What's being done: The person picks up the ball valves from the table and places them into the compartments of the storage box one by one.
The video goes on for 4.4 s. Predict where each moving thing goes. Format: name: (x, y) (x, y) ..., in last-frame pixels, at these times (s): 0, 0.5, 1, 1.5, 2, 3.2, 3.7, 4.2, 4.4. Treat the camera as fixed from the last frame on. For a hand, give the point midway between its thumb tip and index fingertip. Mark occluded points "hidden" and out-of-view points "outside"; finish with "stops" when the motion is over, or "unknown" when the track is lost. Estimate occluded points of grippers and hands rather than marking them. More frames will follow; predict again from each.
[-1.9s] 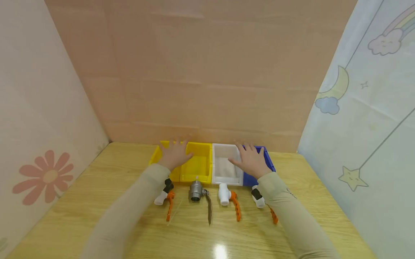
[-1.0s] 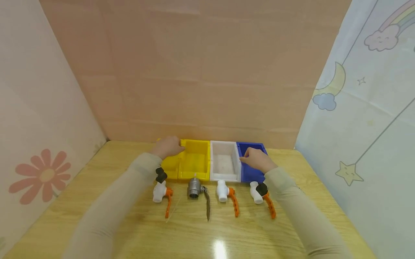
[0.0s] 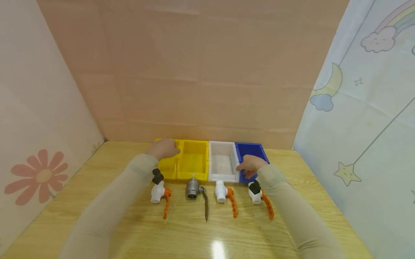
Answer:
white ball valve with orange handle: (160, 192) (160, 192) (160, 192) (160, 192) (160, 192) (162, 192) (159, 190) (163, 161) (163, 149)
left hand: (178, 154) (174, 152) (170, 163) (167, 181) (167, 189) (165, 197) (165, 195) (167, 164) (168, 152)

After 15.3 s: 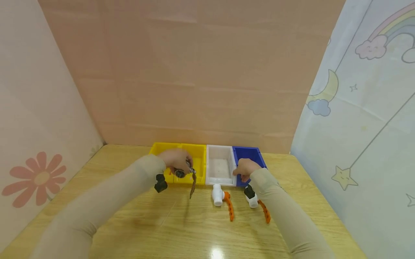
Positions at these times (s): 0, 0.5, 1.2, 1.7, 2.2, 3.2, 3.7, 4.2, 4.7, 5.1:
metal ball valve with brown handle: (185, 169) (187, 135) (191, 139) (199, 147) (205, 162) (202, 163) (204, 170) stops
left hand: (192, 173) (195, 139) (194, 139) (202, 148) (204, 157) (200, 159) (199, 163) stops

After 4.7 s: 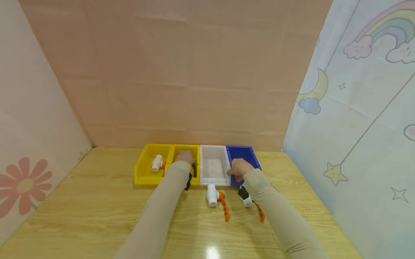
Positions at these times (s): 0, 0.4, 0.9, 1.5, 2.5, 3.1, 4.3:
metal ball valve with brown handle: (193, 165) (192, 163) (191, 159) (187, 156) stops
left hand: (192, 161) (192, 159) (192, 157) (192, 158) (188, 150) (165, 170) (172, 175)

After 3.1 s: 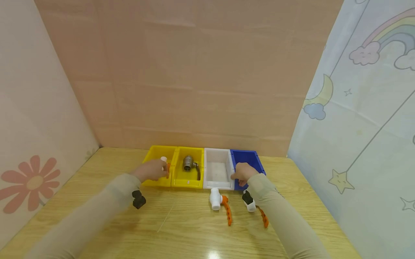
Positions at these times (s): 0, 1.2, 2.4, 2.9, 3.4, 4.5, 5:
left hand: (169, 177) (175, 181) stops
right hand: (237, 181) (238, 181) (229, 176) (225, 202) (221, 205) (221, 208) (221, 208)

